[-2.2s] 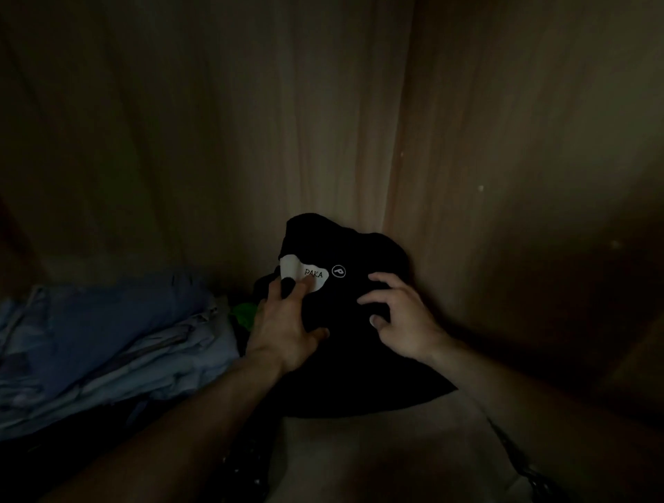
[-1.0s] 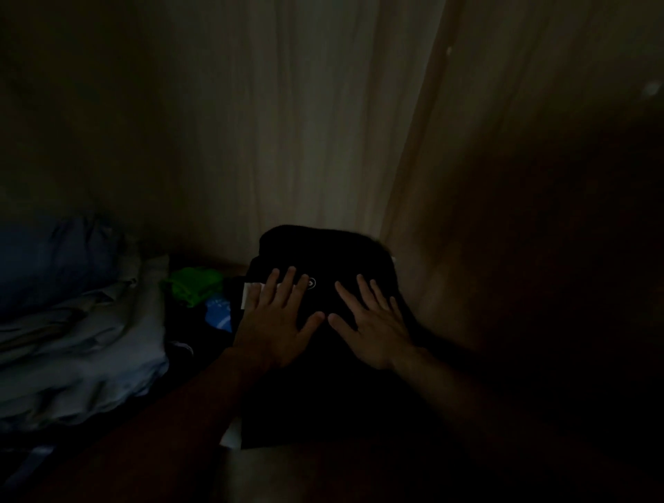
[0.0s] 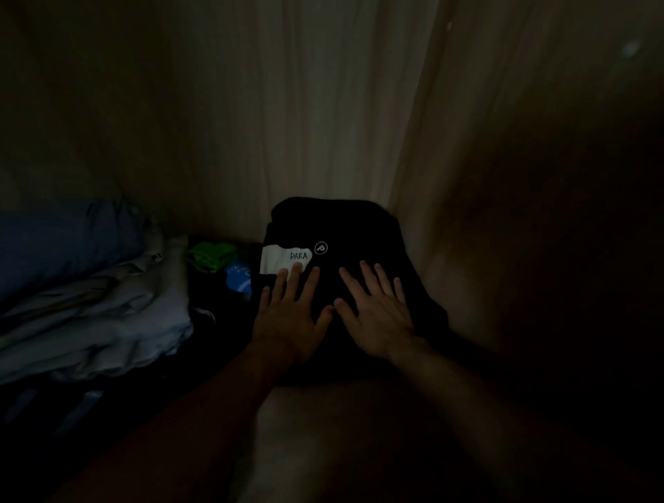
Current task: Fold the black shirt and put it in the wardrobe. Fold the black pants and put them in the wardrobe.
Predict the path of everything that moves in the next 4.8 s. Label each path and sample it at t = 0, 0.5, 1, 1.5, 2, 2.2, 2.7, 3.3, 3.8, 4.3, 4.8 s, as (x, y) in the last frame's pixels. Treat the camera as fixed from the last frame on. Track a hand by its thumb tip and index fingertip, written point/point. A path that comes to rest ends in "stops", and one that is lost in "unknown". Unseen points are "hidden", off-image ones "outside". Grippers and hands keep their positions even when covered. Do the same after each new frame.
left hand: (333, 304)/(313, 266) (317, 314)/(290, 276) unknown
right hand: (338, 298)/(344, 266) (405, 289)/(416, 261) unknown

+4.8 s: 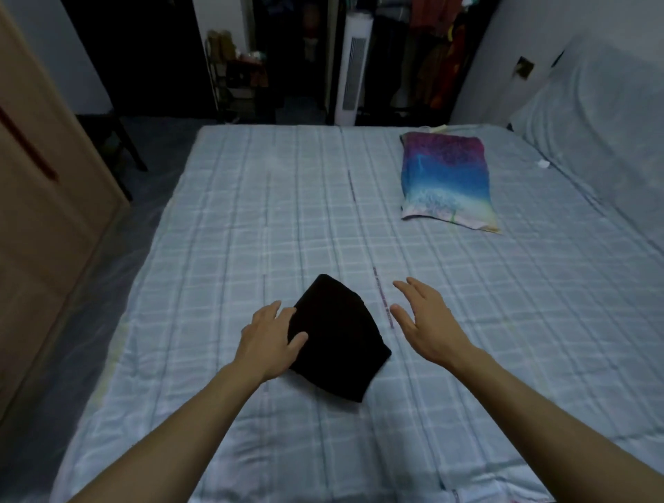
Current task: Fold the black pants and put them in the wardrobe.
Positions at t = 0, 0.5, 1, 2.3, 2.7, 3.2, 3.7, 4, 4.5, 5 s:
black pants: (335, 337) (335, 337) (327, 329) (334, 328) (355, 309) (411, 159) (427, 179) (406, 191) (364, 181) (387, 21)
left hand: (307, 330)/(293, 305) (367, 354)/(354, 329) (370, 377)/(355, 336) (345, 313)/(352, 307) (366, 214)/(373, 210) outside outside outside (295, 9)/outside unknown
right hand: (394, 304)/(397, 281) (394, 343)/(398, 320) (376, 360)/(367, 333) (344, 346)/(351, 322) (367, 256)/(367, 256) outside (468, 30)/(480, 15) (497, 174)/(504, 150) (512, 45)/(535, 35) outside

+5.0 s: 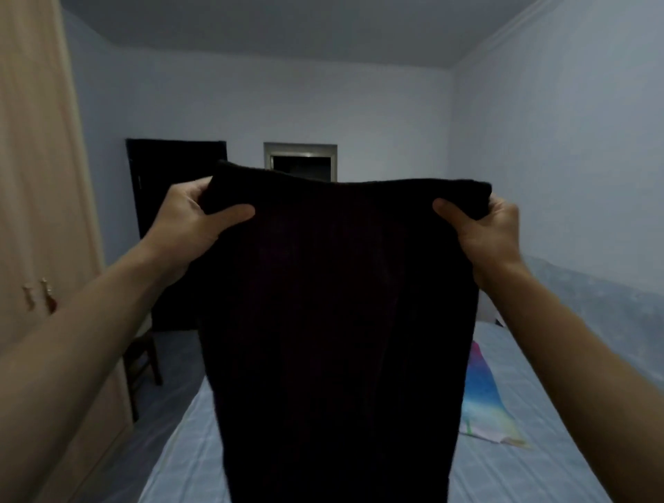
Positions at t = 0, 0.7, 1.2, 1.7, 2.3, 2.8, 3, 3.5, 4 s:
black pants: (337, 342) (333, 406) (326, 419) (329, 415) (333, 420) (346, 437) (362, 448) (345, 446) (351, 440)
left hand: (254, 209)/(251, 190) (310, 296)/(300, 301) (323, 305)/(314, 308) (282, 303)/(287, 299) (279, 312)/(286, 302) (335, 393)/(329, 344) (365, 358)/(341, 333) (333, 342)/(325, 335) (337, 347)/(344, 339)
right hand: (434, 204)/(443, 201) (364, 290)/(366, 288) (338, 314)/(344, 318) (404, 328)/(411, 323) (360, 333)/(362, 326) (364, 323)/(366, 320) (364, 328)/(366, 325) (351, 347)/(361, 341) (363, 323)/(366, 333)

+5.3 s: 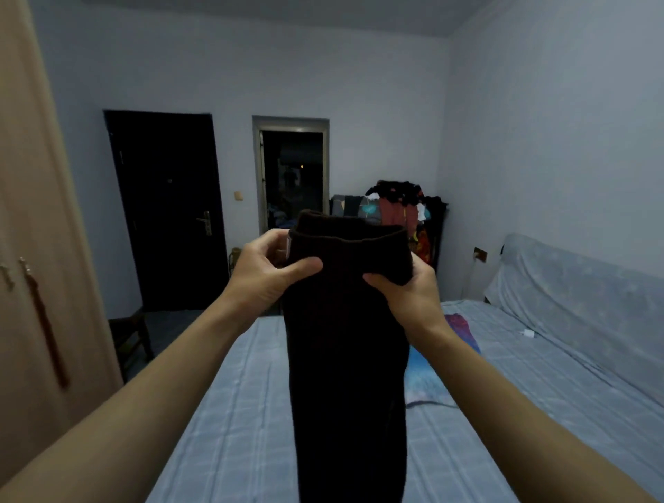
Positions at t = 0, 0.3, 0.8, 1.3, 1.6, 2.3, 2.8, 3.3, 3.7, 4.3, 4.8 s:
black pants: (348, 358) (358, 303) (373, 180) (347, 282) (338, 349) (340, 408) (338, 459) outside outside outside outside
left hand: (319, 264)/(308, 243) (329, 203)/(319, 189) outside (317, 179)/(308, 177) (317, 263)/(312, 253) (319, 326)/(316, 315) (319, 376)/(316, 358) outside/(315, 499) outside outside outside
right hand: (366, 277)/(375, 260) (379, 202)/(392, 187) outside (361, 186)/(368, 178) (348, 265)/(356, 256) (348, 326)/(353, 315) (356, 372)/(357, 355) outside/(361, 494) outside outside outside

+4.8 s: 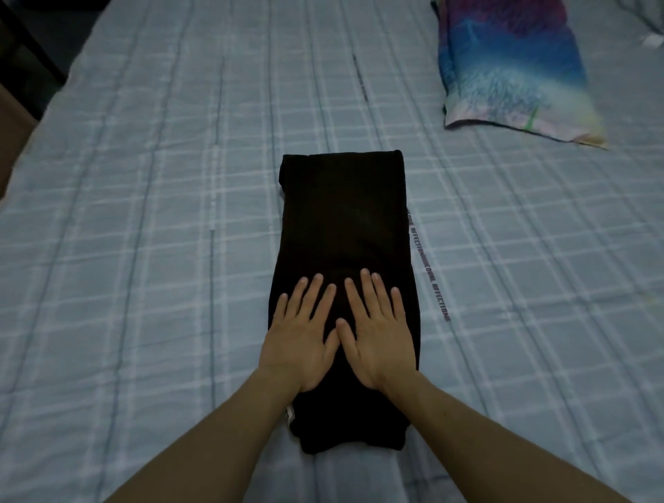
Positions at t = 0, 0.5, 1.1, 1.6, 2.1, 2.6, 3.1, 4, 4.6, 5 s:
black pants: (343, 299) (343, 299) (343, 299) (344, 290) (343, 301) (357, 352) (348, 367) (350, 377) stops
left hand: (337, 324)/(330, 282) (338, 226)/(324, 192) (333, 201)/(327, 178) (334, 210)/(323, 168) (324, 200)/(321, 166) (340, 382)/(336, 324) (329, 395)/(323, 379) (339, 402)/(319, 296) (342, 392)/(319, 292) (339, 413)/(314, 306)
right hand: (342, 318)/(351, 280) (349, 227)/(360, 199) (348, 208)/(360, 180) (344, 211)/(354, 168) (365, 199)/(372, 168) (406, 399)/(397, 320) (349, 347)/(369, 290) (367, 358)/(382, 298) (376, 369)/(388, 302) (375, 388)/(389, 313)

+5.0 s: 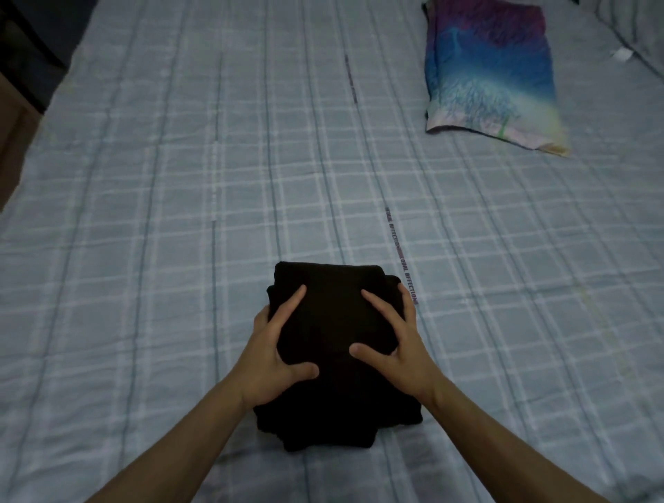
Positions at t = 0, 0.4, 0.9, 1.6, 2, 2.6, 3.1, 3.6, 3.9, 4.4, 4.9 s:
black pants: (334, 353) (284, 379) hidden hidden hidden hidden hidden hidden hidden outside outside
left hand: (321, 368)/(302, 285) (258, 418)/(191, 270) unknown
right hand: (349, 349)/(362, 292) (306, 373)/(320, 258) unknown

